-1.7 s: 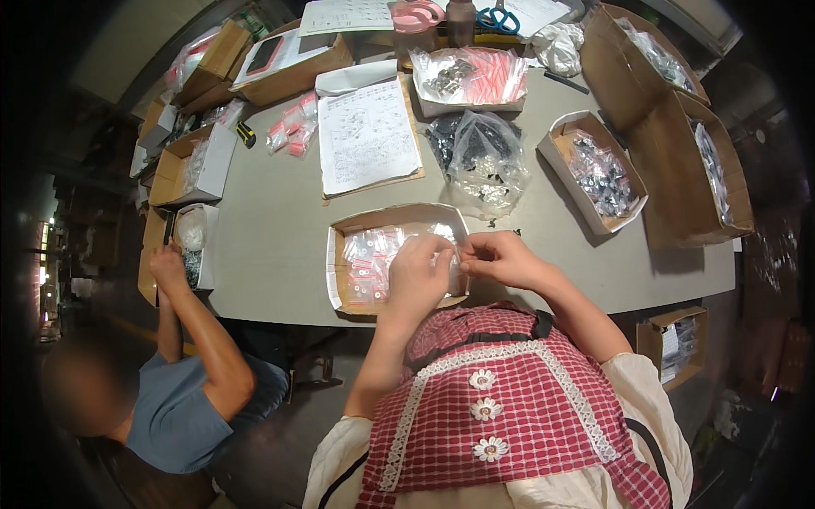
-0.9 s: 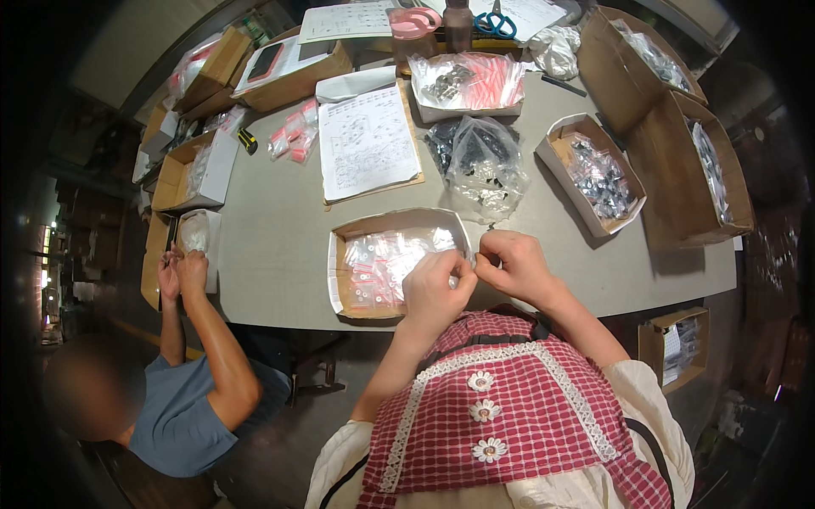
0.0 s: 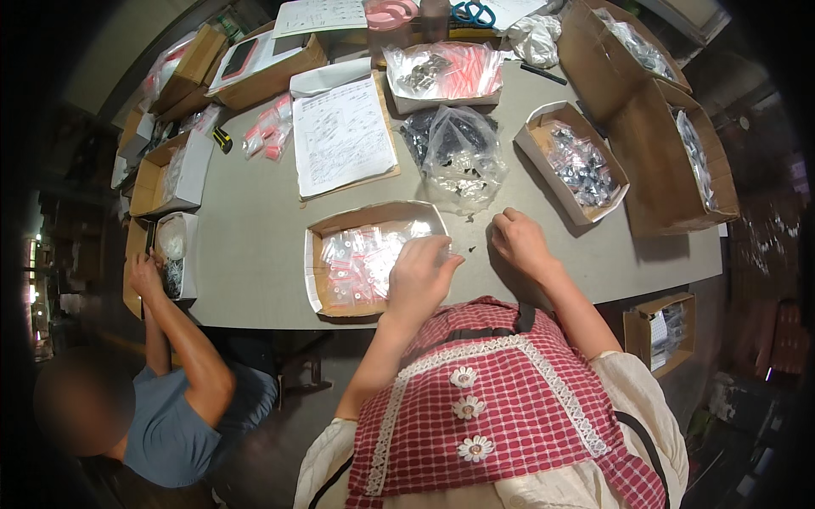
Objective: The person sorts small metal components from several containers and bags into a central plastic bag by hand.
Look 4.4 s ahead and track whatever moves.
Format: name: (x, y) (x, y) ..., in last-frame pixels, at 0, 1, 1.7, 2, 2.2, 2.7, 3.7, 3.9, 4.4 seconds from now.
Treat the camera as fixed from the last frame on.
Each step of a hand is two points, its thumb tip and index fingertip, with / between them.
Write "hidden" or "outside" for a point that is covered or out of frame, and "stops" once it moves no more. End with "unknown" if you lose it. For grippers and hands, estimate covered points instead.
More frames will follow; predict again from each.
small clear zip bag: (447, 253) (445, 253) (445, 253) (442, 253) (451, 248) (481, 238) (466, 267) (468, 262) hidden
left hand: (457, 260)/(446, 243) (458, 260)/(447, 242) (460, 260)/(449, 241) (457, 260)/(447, 241) (456, 260)/(447, 240) (451, 262)/(443, 233) (462, 244)/(461, 253) (458, 241)/(457, 247) (405, 247)/(398, 252)
right hand: (497, 234)/(497, 227) (506, 225)/(506, 217) (478, 224)/(478, 214) (478, 230)/(475, 221) (474, 245)/(466, 232) (488, 227)/(484, 225) (474, 253)/(477, 258) (482, 246)/(486, 255) (476, 244)/(470, 238)

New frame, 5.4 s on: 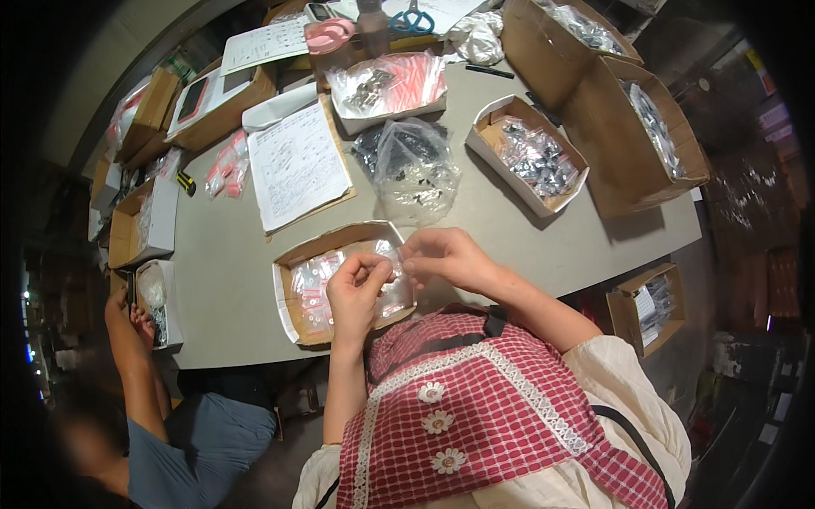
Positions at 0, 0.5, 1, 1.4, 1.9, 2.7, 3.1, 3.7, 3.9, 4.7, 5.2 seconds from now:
small clear zip bag: (395, 268) (407, 277) (414, 284) (415, 264) (404, 257) (412, 273) (437, 287) (480, 271) (481, 262) (456, 268) (418, 271)
left hand: (385, 265)/(384, 262) (417, 280)/(409, 288) (422, 284)/(411, 285) (421, 276)/(410, 253) (403, 264)/(396, 258) (405, 273)/(421, 278) (425, 282)/(440, 284) (468, 253)/(475, 240) (473, 249)/(479, 236) (433, 259)/(459, 251) (402, 272)/(397, 250)
right hand: (406, 265)/(405, 262) (409, 290)/(422, 286) (424, 268)/(431, 268) (419, 261)/(420, 253) (422, 241)/(414, 229) (425, 271)/(419, 253) (443, 277)/(440, 263) (486, 263)/(487, 245) (487, 264)/(488, 244) (470, 261)/(472, 250) (455, 271)/(435, 267)

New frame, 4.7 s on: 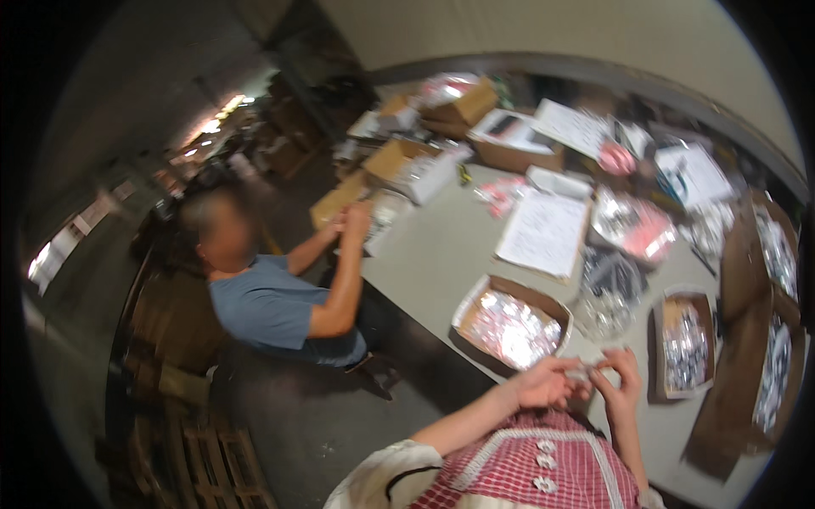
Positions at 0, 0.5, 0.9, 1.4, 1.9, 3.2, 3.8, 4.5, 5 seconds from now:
small clear zip bag: (582, 375) (560, 357) (550, 358) (545, 350) (555, 351) (546, 340) (558, 347) (570, 356) (567, 350)
left hand: (574, 359)/(592, 369) (551, 351)/(560, 335) (560, 365)/(548, 355) (549, 351)/(555, 342) (560, 353)/(555, 343) (554, 355)/(561, 333) (568, 383)/(581, 337) (574, 342)/(572, 343) (569, 336)/(566, 339)
right hand: (593, 376)/(599, 371) (580, 375)/(572, 362) (600, 335)/(601, 326) (548, 349)/(549, 342) (575, 372)/(583, 370) (556, 350)/(556, 333) (570, 354)/(572, 337) (583, 351)/(586, 345) (591, 360)/(587, 368)

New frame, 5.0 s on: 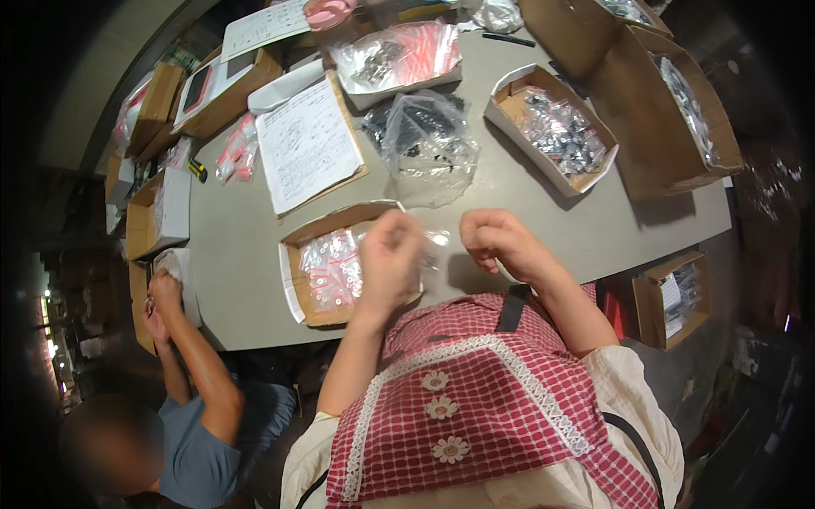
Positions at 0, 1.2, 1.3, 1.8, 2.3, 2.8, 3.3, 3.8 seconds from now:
small clear zip bag: hidden (384, 240) (381, 250) (407, 258) (422, 273) (432, 271) (435, 240) (425, 247)
left hand: (419, 229)/(419, 233) (347, 231)/(384, 230) (344, 234)/(384, 223) (399, 251)/(396, 249) (418, 258)/(424, 267) (431, 261)/(433, 271) (439, 255)/(431, 223) (438, 257)/(424, 234)
right hand: (469, 235)/(471, 245) (410, 236)/(406, 210) (395, 248)/(396, 231) (419, 253)/(425, 258) (427, 274)/(431, 280) (438, 267)/(446, 273) (444, 239)/(441, 219) (440, 228)/(427, 215)

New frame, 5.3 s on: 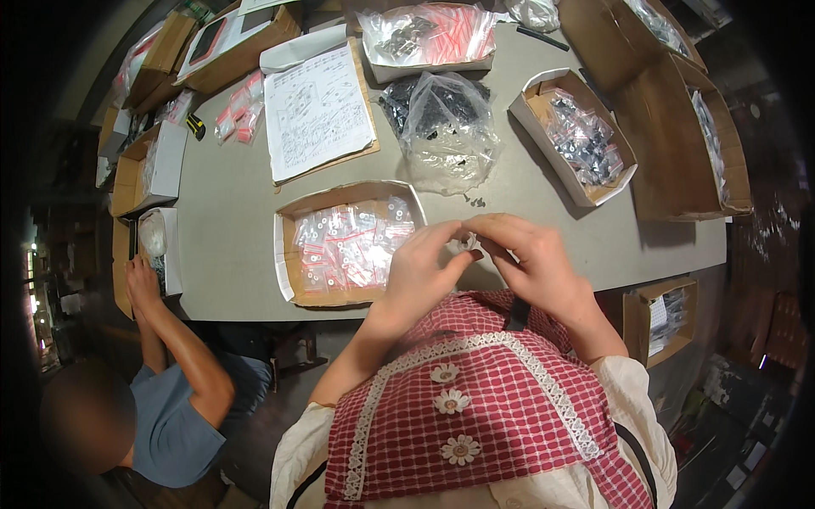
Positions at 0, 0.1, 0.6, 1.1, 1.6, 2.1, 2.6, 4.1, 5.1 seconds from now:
small clear zip bag: (467, 244) (467, 244) (452, 234) (450, 237) (463, 243) (476, 228) (468, 236) (457, 258) hidden
left hand: (470, 253)/(459, 225) (471, 253)/(463, 225) (464, 244)/(455, 220) (463, 246)/(456, 223) (467, 252)/(465, 228) (461, 246)/(459, 225) (458, 246)/(458, 236) (451, 244)/(446, 244) (382, 206)/(405, 205)
right hand: (493, 249)/(470, 225) (495, 250)/(471, 220) (510, 214)/(499, 197) (499, 236)/(499, 228) (485, 245)/(476, 229) (497, 217)/(486, 219) (479, 233)/(474, 226) (464, 253)/(467, 251) (439, 229)/(432, 215)

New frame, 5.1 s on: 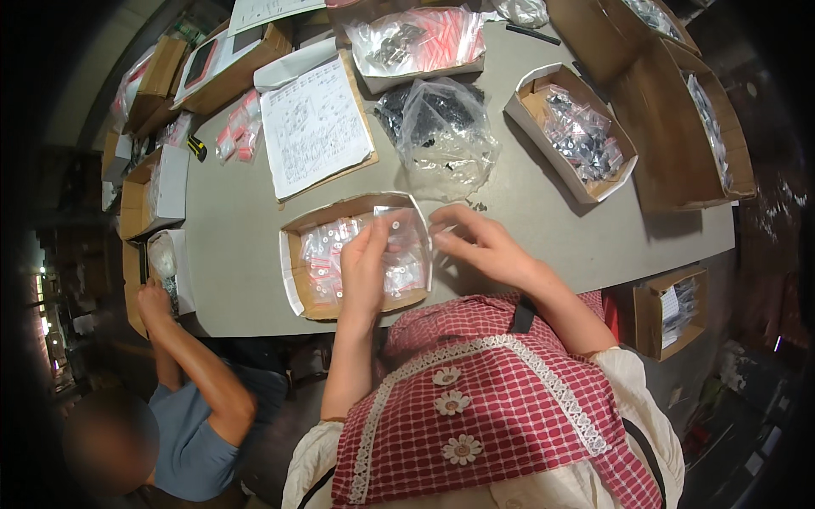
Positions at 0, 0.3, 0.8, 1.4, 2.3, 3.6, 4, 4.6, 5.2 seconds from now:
small clear zip bag: (396, 228) (424, 242) (411, 249) (453, 260) (440, 244) (446, 234) (445, 242) (461, 266) hidden
few small black screws: (479, 206) (479, 206) (479, 206) (479, 206) (485, 200) (457, 220) hidden hidden hidden
left hand: (382, 219)/(405, 216) (416, 238)/(425, 228) (422, 235)/(414, 231) (443, 263)/(440, 255) (450, 250)/(445, 224) (450, 246)/(441, 220) (453, 241)/(447, 224) (449, 249)/(447, 251) (399, 222)/(387, 221)
right hand: (440, 238)/(433, 223) (437, 237)/(434, 237) (444, 250)/(458, 257) (459, 250)/(470, 248) (493, 217)/(484, 202) (470, 228)/(460, 214) (459, 240)/(460, 231) (462, 255)/(468, 257) (496, 211)/(487, 203)

